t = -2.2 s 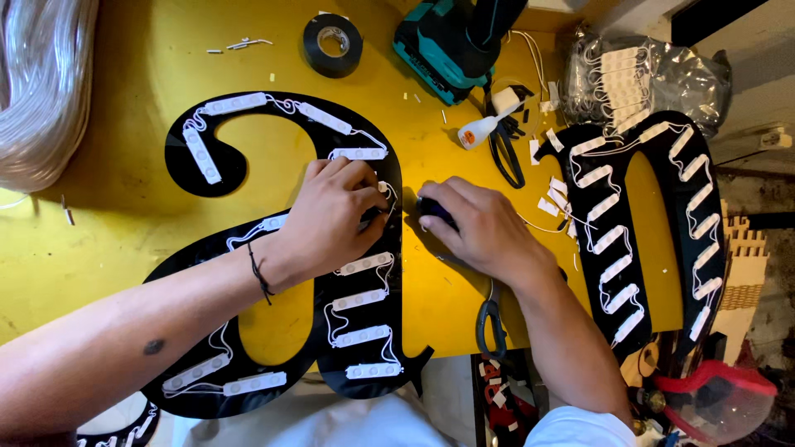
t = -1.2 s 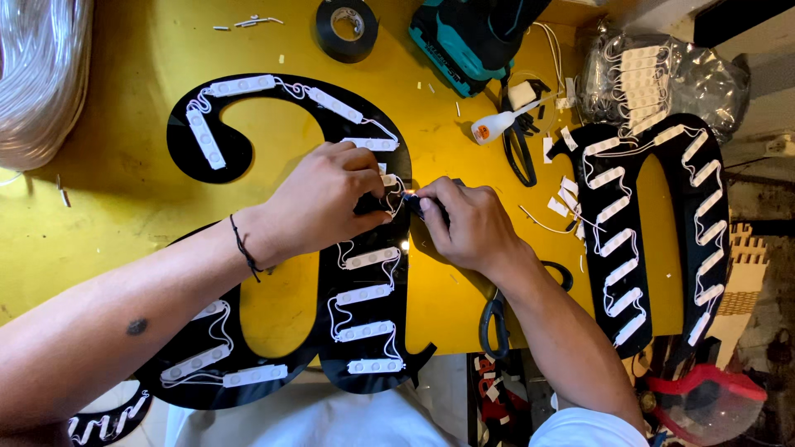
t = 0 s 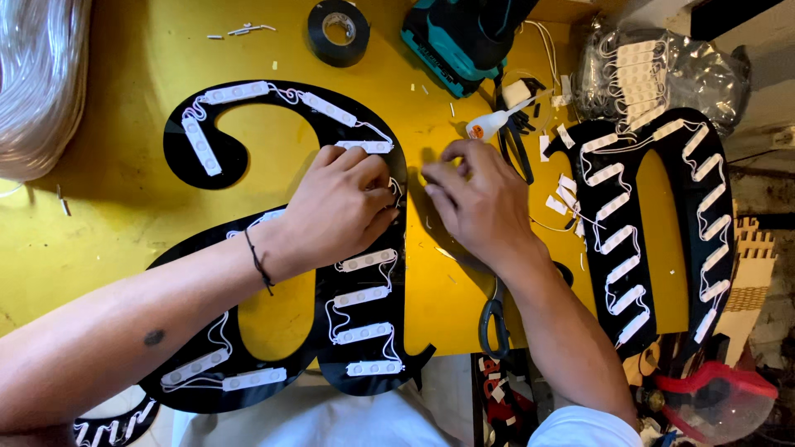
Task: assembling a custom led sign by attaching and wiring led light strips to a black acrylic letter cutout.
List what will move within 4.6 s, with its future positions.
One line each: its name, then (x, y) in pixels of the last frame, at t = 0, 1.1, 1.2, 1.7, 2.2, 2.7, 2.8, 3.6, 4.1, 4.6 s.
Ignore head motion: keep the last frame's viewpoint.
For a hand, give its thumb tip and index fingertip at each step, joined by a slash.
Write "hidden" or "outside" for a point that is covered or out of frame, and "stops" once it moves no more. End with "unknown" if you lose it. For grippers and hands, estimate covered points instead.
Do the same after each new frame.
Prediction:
left hand: (395, 212)/(380, 205) (394, 214)/(382, 213) (394, 217)/(383, 213) (386, 204)/(386, 196) (388, 206)/(390, 198) (396, 207)/(392, 204) (398, 206)/(389, 212) (396, 215)/(392, 211) (395, 214)/(390, 213) (400, 205)/(403, 194)
right hand: (431, 184)/(430, 172) (416, 178)/(420, 172) (425, 183)/(429, 163) (486, 205)/(487, 176) (418, 194)/(404, 173) (418, 186)/(401, 154) (424, 184)/(413, 154) (415, 204)/(411, 201) (399, 203)/(417, 211) (635, 154)/(621, 155)

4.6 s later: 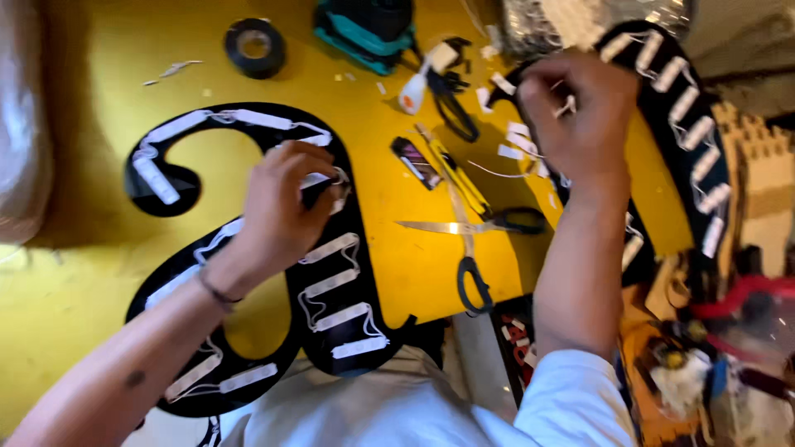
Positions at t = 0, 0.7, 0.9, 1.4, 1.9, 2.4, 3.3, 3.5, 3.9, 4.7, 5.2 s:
short white wire piece: (545, 164) (545, 170) (545, 167) (529, 193) (359, 242) (332, 243) (327, 209) (321, 211) (324, 203) (252, 145) (280, 148)
left hand: (336, 186)/(335, 175) (265, 174)/(257, 182) (265, 174)/(251, 179) (240, 160)/(230, 161) (290, 236)/(296, 220) (291, 247)/(293, 243) (311, 220)/(305, 210) (300, 214)/(299, 217) (286, 201)/(292, 202) (246, 172)/(253, 161) (262, 180)/(259, 159)
right hand: (530, 75)/(525, 81) (555, 170)/(556, 166) (553, 171)/(556, 169) (528, 216)/(528, 213) (369, 251)/(368, 255) (332, 247)/(328, 249) (316, 211)/(318, 209) (312, 217)/(314, 211) (322, 200)/(331, 202) (465, 286)/(486, 219) (486, 282)/(482, 235)

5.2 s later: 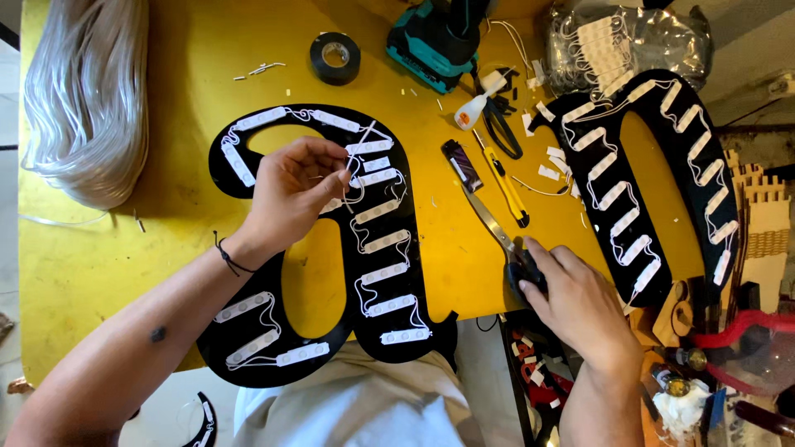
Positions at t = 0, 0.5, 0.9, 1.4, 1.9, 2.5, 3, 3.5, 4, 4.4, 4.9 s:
black-handled scissors: (509, 248) (567, 277) (619, 286) (597, 244) (586, 255) (613, 265) (623, 261) (595, 255) (582, 263) (555, 244) (531, 203)
short white wire piece: (355, 149) (388, 160) (479, 178) (503, 189) (486, 196) (486, 195) (484, 196) (483, 196) (485, 190) (482, 197) (478, 206)
left hand: (349, 174)/(346, 156) (372, 182)/(374, 169) (458, 189)/(469, 184) (479, 201)/(479, 204) (461, 202)/(461, 199) (459, 202)/(462, 197) (460, 201)/(461, 197) (456, 203)/(459, 197) (455, 203)/(458, 197) (451, 201)/(453, 199) (454, 201)/(451, 199)
right hand: (528, 287)/(527, 244) (567, 320)/(576, 272) (594, 323)/(620, 287) (594, 270)/(591, 246) (582, 280)/(579, 255) (614, 297)/(615, 273) (623, 286)/(624, 265) (601, 279)/(596, 256) (589, 289)/(586, 260) (568, 274)/(565, 256) (577, 181)/(570, 167)

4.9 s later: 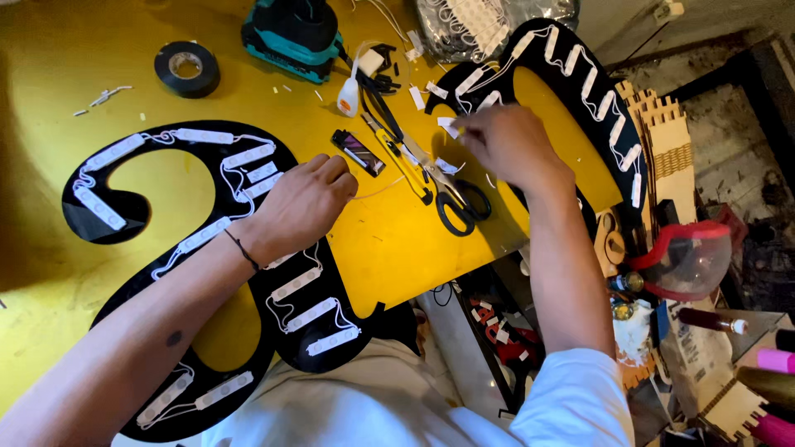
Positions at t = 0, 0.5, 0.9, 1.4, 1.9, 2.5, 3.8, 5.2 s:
black-handled scissors: (435, 176) (435, 176) (435, 176) (435, 176) (435, 176) (435, 176) (437, 184) (367, 136)
short white wire piece: (378, 190) (378, 190) (382, 194) (382, 193) (382, 192) (377, 185) (304, 203) (249, 187)
left hand: (350, 191)/(349, 189) (354, 196)/(352, 187) (353, 202)/(355, 191) (349, 203)/(355, 190) (349, 205)/(355, 191) (351, 192)/(348, 191) (279, 203)/(282, 200) (254, 204)/(256, 194)
right hand: (466, 143)/(458, 131) (465, 129)/(462, 120) (470, 133)/(466, 127) (469, 136)/(464, 125) (477, 130)/(464, 124) (408, 36)/(415, 46) (452, 217)/(455, 194) (353, 179)/(342, 124)

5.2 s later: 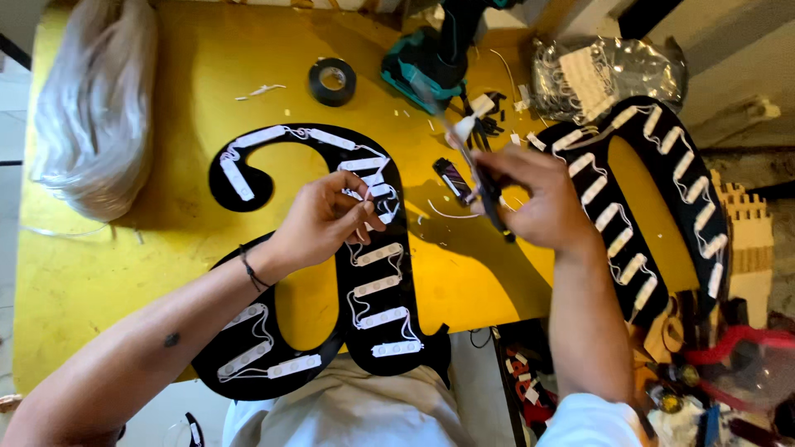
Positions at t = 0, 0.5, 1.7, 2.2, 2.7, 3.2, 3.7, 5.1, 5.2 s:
black-handled scissors: (476, 171) (428, 192) (398, 209) (395, 211) stops
short white wire piece: (369, 192) (363, 178) (330, 173) stops
left hand: (370, 209)/(371, 200) (361, 195)/(369, 195) (333, 175)/(345, 178) (328, 177)/(331, 185) (323, 180)/(336, 185) (319, 179)/(333, 183) (323, 177)/(332, 180) (319, 176)/(335, 185) (319, 178)/(335, 186)
right hand: (465, 207)/(471, 158) (431, 238)/(429, 184) (408, 246)/(394, 205) (407, 236)/(391, 194) (401, 244)/(386, 203) (409, 236)/(394, 202) (410, 234)/(392, 200) (413, 232)/(394, 202) (407, 241)/(392, 206)

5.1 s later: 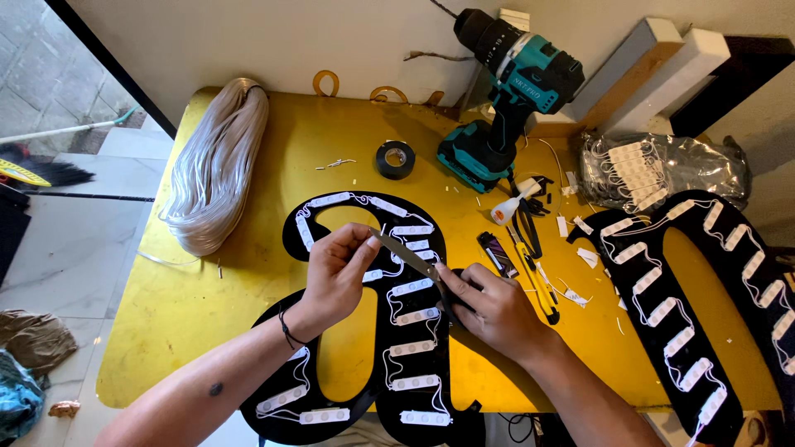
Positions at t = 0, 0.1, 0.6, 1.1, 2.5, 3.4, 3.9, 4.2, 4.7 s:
black-handled scissors: (435, 274) (433, 278) (435, 274) (441, 279) (505, 298) stops
short white wire piece: (379, 235) (378, 237) (380, 233) (386, 238) (393, 288) (419, 298) (427, 301) (412, 296) (420, 304)
left hand: (373, 238)/(386, 247) (374, 239)/(386, 248) (372, 238)/(386, 250) (381, 242)/(393, 247) (404, 290)/(413, 285) (411, 301)/(421, 300) (419, 310)/(427, 309) (395, 301)/(407, 300) (409, 305)/(419, 305)
right hand: (452, 298)/(436, 268) (445, 305)/(434, 271) (454, 299)/(435, 267) (448, 311)/(436, 272) (537, 342)/(537, 310) (424, 291)/(428, 294) (497, 259)/(502, 274) (579, 296)/(578, 300) (484, 309)/(476, 303)

